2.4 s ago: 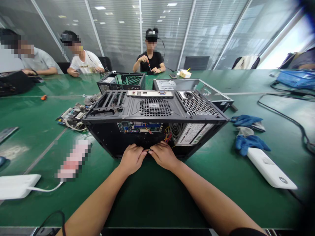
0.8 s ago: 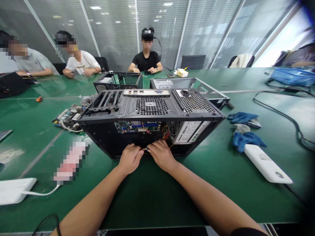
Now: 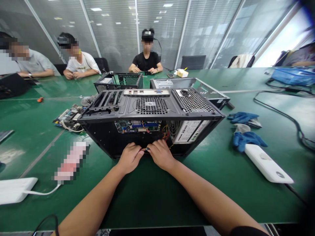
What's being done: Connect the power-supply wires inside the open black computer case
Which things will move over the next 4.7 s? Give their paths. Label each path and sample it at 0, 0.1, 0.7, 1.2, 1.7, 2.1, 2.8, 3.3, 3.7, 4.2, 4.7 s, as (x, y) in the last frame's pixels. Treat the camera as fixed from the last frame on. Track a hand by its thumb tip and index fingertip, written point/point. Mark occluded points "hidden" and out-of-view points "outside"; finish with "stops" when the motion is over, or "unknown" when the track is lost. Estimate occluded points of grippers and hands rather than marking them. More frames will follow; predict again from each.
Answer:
left hand: (143, 151)/(140, 156) (143, 151)/(141, 155) (143, 150)/(143, 151) (144, 150)/(143, 149) (142, 149)/(144, 148) stops

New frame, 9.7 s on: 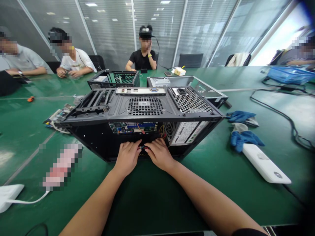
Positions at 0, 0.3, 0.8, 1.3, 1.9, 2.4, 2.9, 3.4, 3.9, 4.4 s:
left hand: (140, 149)/(141, 142) (141, 150)/(141, 149) (140, 149)/(140, 148) (138, 149)/(139, 147) (141, 150)/(142, 147) (141, 150)/(142, 148) (140, 151)/(141, 147) (141, 156)/(141, 155) (140, 150)/(144, 159) (144, 153)/(142, 162)

